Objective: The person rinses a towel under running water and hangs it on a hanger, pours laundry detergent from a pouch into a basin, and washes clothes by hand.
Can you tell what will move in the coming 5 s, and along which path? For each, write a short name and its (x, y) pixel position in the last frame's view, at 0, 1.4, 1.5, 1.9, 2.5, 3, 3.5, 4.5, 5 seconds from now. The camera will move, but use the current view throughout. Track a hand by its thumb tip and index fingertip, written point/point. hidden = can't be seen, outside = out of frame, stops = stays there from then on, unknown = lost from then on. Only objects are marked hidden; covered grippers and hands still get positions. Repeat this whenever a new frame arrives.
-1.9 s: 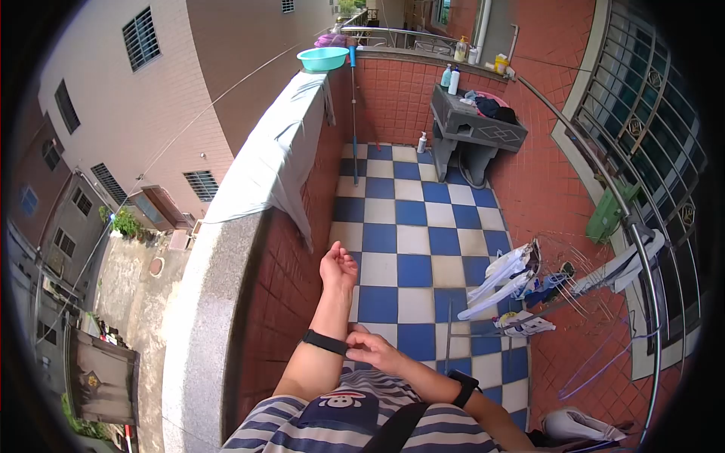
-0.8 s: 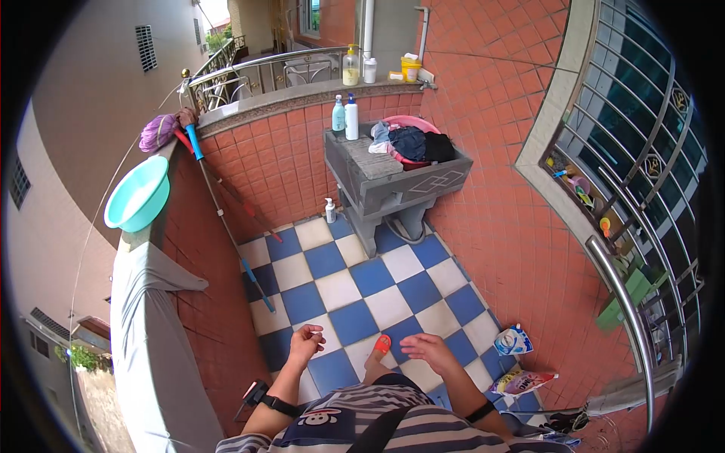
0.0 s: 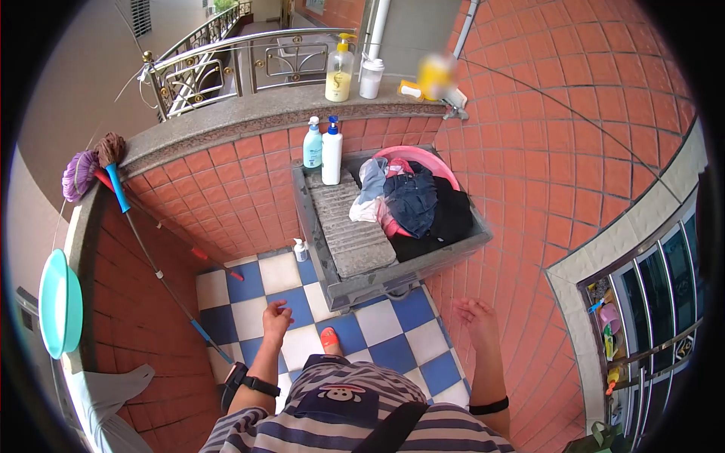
white pump bottle with blue top: (332, 155) (320, 171) (306, 193) (269, 229) (285, 256) (299, 274) hidden hidden hidden
left hand: (288, 307)/(285, 300) (309, 141)/(301, 142) (289, 155)/(281, 157) (269, 197)/(259, 199) (284, 247)/(278, 247) (294, 263)/(291, 265) (307, 174)/(306, 160) (321, 149)/(314, 137) (316, 148)/(302, 133)
right hand: (473, 297)/(463, 297) (445, 111)/(443, 110) (451, 112)/(446, 108) (458, 112)/(454, 100) (322, 229)/(320, 215) (323, 233)/(324, 219) (322, 225)/(322, 211) (445, 203)/(442, 202) (453, 212)/(467, 197)

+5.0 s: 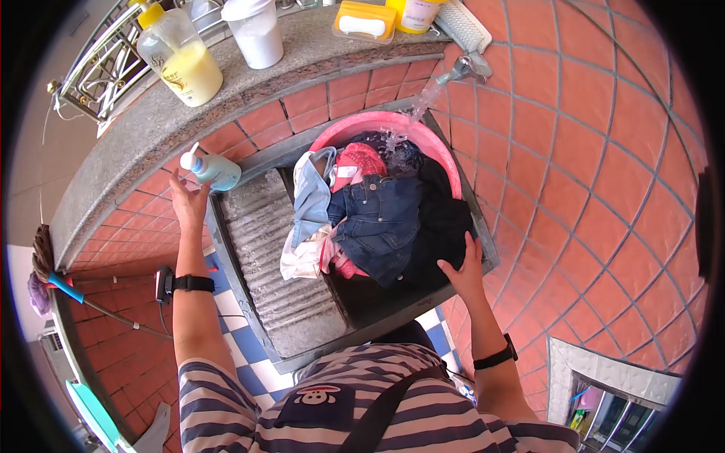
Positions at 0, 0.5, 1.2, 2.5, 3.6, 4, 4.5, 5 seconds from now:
light blue pump bottle: (215, 171) (222, 175) (217, 168) (176, 200) (178, 187) (186, 179) stops
round metal drain plug: (204, 187) (204, 187) (204, 187) (204, 187) (204, 187) (204, 187) (204, 187) (256, 161)
left hand: (207, 180)/(178, 165) (216, 167)/(203, 168) (213, 174)/(188, 174) (161, 185)/(148, 196) (166, 180)/(154, 176) (184, 172)/(158, 172) (203, 193)/(169, 200) (264, 157)/(245, 147)
right hand: (442, 259)/(469, 230) (445, 246)/(461, 208) (349, 197)/(351, 148) (356, 187)/(357, 168) (238, 182)/(223, 175) (268, 169)/(241, 163) (381, 154)/(380, 136) (376, 207)/(381, 169)

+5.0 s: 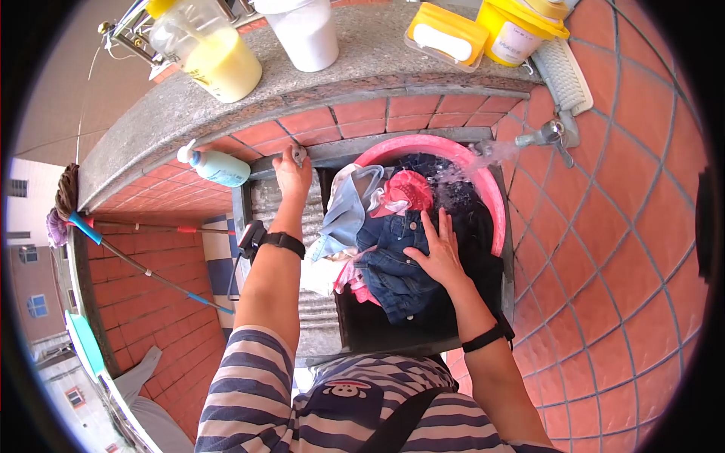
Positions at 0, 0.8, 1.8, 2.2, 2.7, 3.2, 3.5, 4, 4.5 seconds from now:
pink and white striped towel: hidden hidden (429, 289) (429, 289) (429, 289) (418, 271) (464, 261) (630, 213) (460, 210)
blue denim garment: (397, 263) (419, 241) (414, 249) (418, 231) (428, 217) (422, 226) (422, 226) hidden hidden
black garment: (473, 266) (473, 266) (478, 251) (472, 207) (439, 284) stops
white and pale blue garment: (340, 224) (344, 225) (354, 213) (353, 225) stops
pink garment with bright pink trim: (357, 283) (357, 283) (357, 283) (364, 277) (373, 270) (382, 262) (392, 249) (503, 224) (430, 193)
left hand: (305, 157)/(287, 141) (407, 250)/(366, 215) (384, 247)/(381, 236) (412, 235)/(412, 199) (422, 198)/(412, 181) (381, 279)/(369, 261) (378, 268)/(369, 263) (534, 232)/(556, 191) (454, 176)/(450, 161)
right hand: (407, 248)/(425, 208) (456, 202)/(459, 191) (510, 218)/(508, 210) (430, 227)/(437, 197) (440, 200)/(443, 199) (421, 274)/(424, 268) (485, 264)/(477, 252) unknown

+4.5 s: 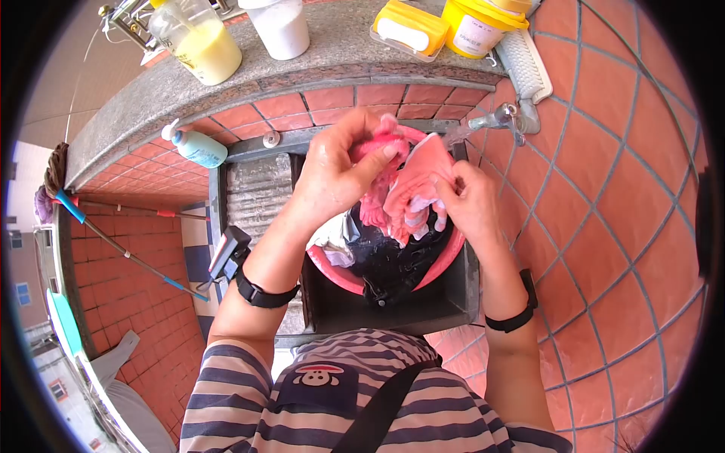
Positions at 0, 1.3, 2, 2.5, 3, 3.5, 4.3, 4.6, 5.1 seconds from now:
pink plastic basin: (385, 210) (385, 210) (385, 214) (386, 222) stops
pink and white striped towel: (417, 190) (407, 194) (407, 194) (407, 194) (403, 197) (420, 198) (425, 142) (421, 143) (432, 159)
pink garment with bright pink trim: (377, 164) (357, 193) stops
left hand: (393, 144)/(391, 131) (304, 224)/(297, 220) (321, 258)/(323, 261) (322, 264)/(325, 267) (387, 226)/(379, 202) (386, 214)/(382, 206) (415, 82)/(416, 73) (445, 90)/(442, 82) (400, 148)/(408, 154)
right hand: (438, 176)/(455, 182) (462, 221)/(475, 215) (441, 256)/(443, 257) (442, 264)/(443, 268) (412, 204)/(424, 196) (453, 190)/(465, 186) (492, 164)/(494, 158) (447, 171)/(442, 162) (477, 146)/(473, 135)

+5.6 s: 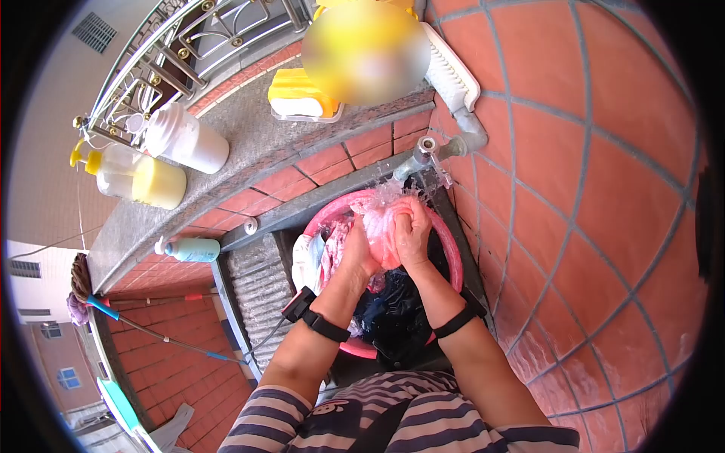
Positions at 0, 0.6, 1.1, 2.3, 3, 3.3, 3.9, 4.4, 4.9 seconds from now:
pink and white striped towel: (386, 230) (357, 234) (356, 218) (388, 241) (395, 217) (394, 229) (370, 327) (355, 352) (372, 349)
left hand: (361, 208)/(381, 202) (315, 204)/(335, 194) (326, 224)/(341, 192) (375, 226)/(398, 219) (372, 196)/(403, 200) (357, 197)/(370, 188) (369, 359)/(369, 360) (392, 389)/(394, 382) (417, 372)/(422, 365)
right hand: (400, 208)/(396, 203) (404, 267)/(401, 261) (384, 235)/(377, 207) (386, 206)/(369, 205) (396, 203)/(406, 178) (418, 216)/(423, 197) (369, 251)/(359, 284) (318, 344)/(328, 345) (343, 341)/(351, 337)

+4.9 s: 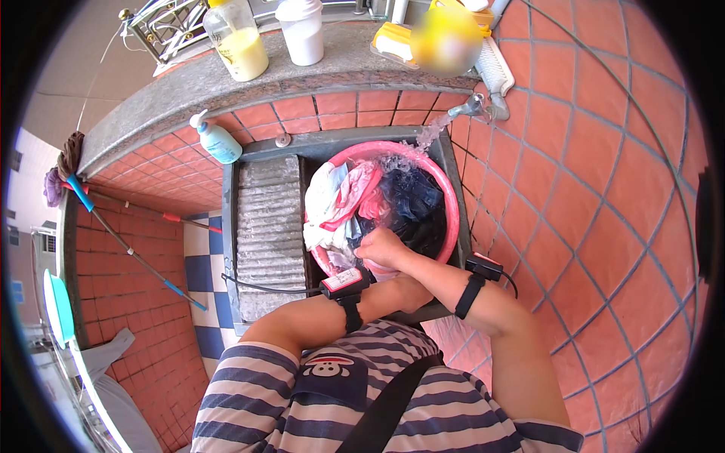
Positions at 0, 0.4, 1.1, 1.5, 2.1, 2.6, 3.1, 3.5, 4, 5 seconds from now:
pink and white striped towel: (379, 267) (379, 291) (411, 409) outside outside outside outside outside outside outside
left hand: (417, 299)/(420, 296) (416, 315)/(420, 311) (402, 362)/(412, 356) outside outside outside outside outside outside outside
right hand: (356, 251)/(361, 253) (359, 272)/(362, 272) (456, 431)/(468, 417) outside outside unknown

